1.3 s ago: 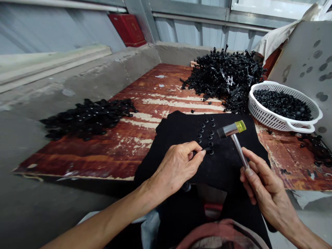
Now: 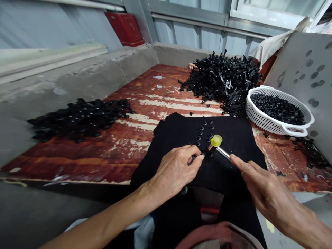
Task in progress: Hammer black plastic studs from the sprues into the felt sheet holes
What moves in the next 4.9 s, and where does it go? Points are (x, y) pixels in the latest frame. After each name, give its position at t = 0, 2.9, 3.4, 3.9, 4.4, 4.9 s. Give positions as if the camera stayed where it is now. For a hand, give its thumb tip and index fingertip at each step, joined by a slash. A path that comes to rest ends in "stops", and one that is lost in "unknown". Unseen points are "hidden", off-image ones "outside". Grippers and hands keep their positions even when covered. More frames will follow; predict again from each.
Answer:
small mallet with yellow tip: (236, 163) hidden hidden (251, 157) (254, 160) (256, 159)
black plastic branched strip: hidden hidden hidden (213, 73) (195, 84) (206, 122)
left hand: (201, 155)/(202, 161) (217, 86)/(217, 79) (217, 87)/(217, 82) (219, 76)/(217, 74) (200, 92)/(200, 83) (213, 124)/(206, 120)

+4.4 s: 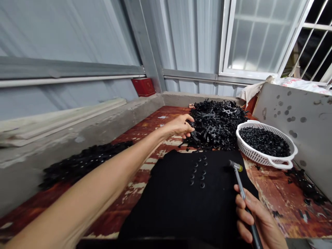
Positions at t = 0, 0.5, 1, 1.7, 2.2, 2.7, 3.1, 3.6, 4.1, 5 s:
small mallet with yellow tip: (244, 199) (244, 197) (238, 208) (229, 204) (231, 203) (231, 202) (231, 201) (230, 200) (219, 202) (220, 194)
black plastic branched strip: (190, 127) (197, 163) (214, 213) (178, 195) (176, 184) stops
left hand: (194, 133)/(194, 125) (202, 164)/(197, 161) (209, 235)/(216, 223) (190, 191)/(181, 187) (186, 182)/(180, 179) (184, 182)/(176, 180) (184, 185)/(176, 182) stops
right hand: (245, 197)/(237, 188) (243, 190)/(235, 191) (229, 197)/(230, 195) (221, 197)/(220, 193) (223, 196)/(223, 193) (224, 198)/(223, 194) (223, 197)/(222, 193) (222, 198)/(222, 193) (221, 214)/(211, 184) (224, 210)/(207, 183)

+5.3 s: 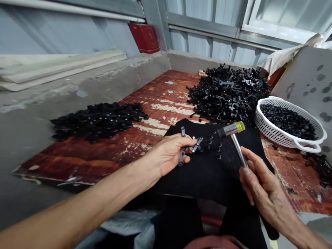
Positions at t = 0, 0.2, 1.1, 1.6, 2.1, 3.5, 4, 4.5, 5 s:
small mallet with yellow tip: (246, 168) (246, 169) (239, 154) (256, 169) (254, 171) (235, 157) (234, 158) (234, 157) (250, 163)
black plastic branched strip: (189, 147) (190, 145) (193, 146) (194, 148) (193, 148) (191, 147) (191, 147) (191, 147) (181, 150)
left hand: (198, 143)/(193, 141) (197, 140)/(191, 138) (200, 141)/(197, 142) (203, 144)/(196, 142) (201, 143)/(194, 142) (200, 143)/(194, 142) (201, 143)/(195, 142) (200, 143)/(194, 141) (191, 149)/(186, 144)
right hand: (244, 171)/(239, 150) (243, 167)/(239, 151) (227, 149)/(227, 153) (247, 167)/(245, 167) (245, 168)/(243, 168) (241, 171)/(228, 147) (240, 171)/(226, 148) (241, 170)/(227, 147) (244, 163)/(239, 156)

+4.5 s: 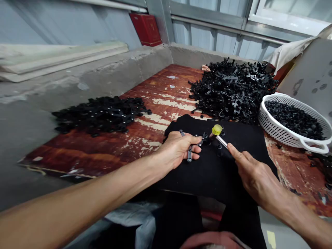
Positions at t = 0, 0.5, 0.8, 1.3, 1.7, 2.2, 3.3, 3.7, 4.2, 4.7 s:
small mallet with yellow tip: (237, 156) (254, 163) (247, 174) (249, 180) (257, 187) (257, 185) (250, 172) (251, 173) (263, 178) (262, 178)
black plastic branched strip: (192, 144) (182, 146) (210, 189) (213, 178) (213, 174) (212, 171) (210, 168) stops
left hand: (202, 140)/(195, 138) (192, 146)/(187, 141) (208, 191)/(215, 179) (222, 163)/(215, 173) (220, 158)/(214, 159) (217, 156)/(212, 158) stops
right hand: (244, 170)/(230, 146) (247, 163)/(242, 155) (233, 175)/(234, 177) (240, 180)/(235, 179) (251, 186)/(242, 179) (253, 184)/(243, 180) (261, 194)/(250, 161) (260, 192)/(247, 161) (263, 188)/(261, 161) (263, 189)/(260, 161)

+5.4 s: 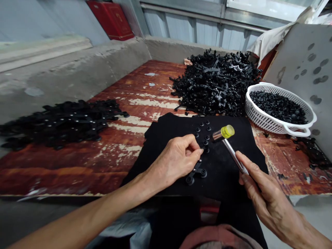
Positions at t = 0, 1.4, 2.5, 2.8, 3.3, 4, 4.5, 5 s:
small mallet with yellow tip: (243, 169) (242, 169) (243, 171) (243, 170) (243, 170) (240, 171) (235, 170) (247, 171)
right hand: (246, 178)/(236, 151) (245, 178)/(236, 152) (246, 180)/(238, 153) (247, 180)/(238, 153) (246, 179)/(237, 153) (244, 180)/(233, 154) (245, 185)/(229, 157) (249, 182)/(236, 151)

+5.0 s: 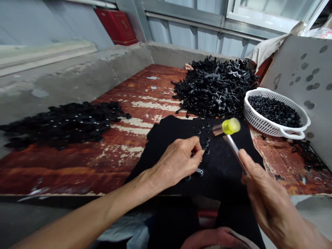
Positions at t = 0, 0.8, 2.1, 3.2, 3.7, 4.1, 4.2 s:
small mallet with yellow tip: (245, 170) (244, 170) (246, 161) (251, 166) stops
black plastic branched strip: (195, 164) (195, 166) (202, 161) (193, 187) (192, 186) (179, 193) (179, 194)
small black round stud: (207, 151) (207, 151) (207, 151) (209, 164) (206, 163) hidden hidden
left hand: (199, 151)/(198, 157) (201, 150)/(198, 157) (204, 152)/(203, 155) (204, 162)/(204, 173) (201, 163)/(201, 173) (182, 166)/(189, 164) (183, 167)/(189, 165)
right hand: (247, 182)/(235, 151) (245, 179)/(239, 153) (234, 174)/(227, 162) (210, 163)/(209, 164) (204, 164)/(204, 166) (206, 155)/(201, 154) (208, 154)/(202, 153)

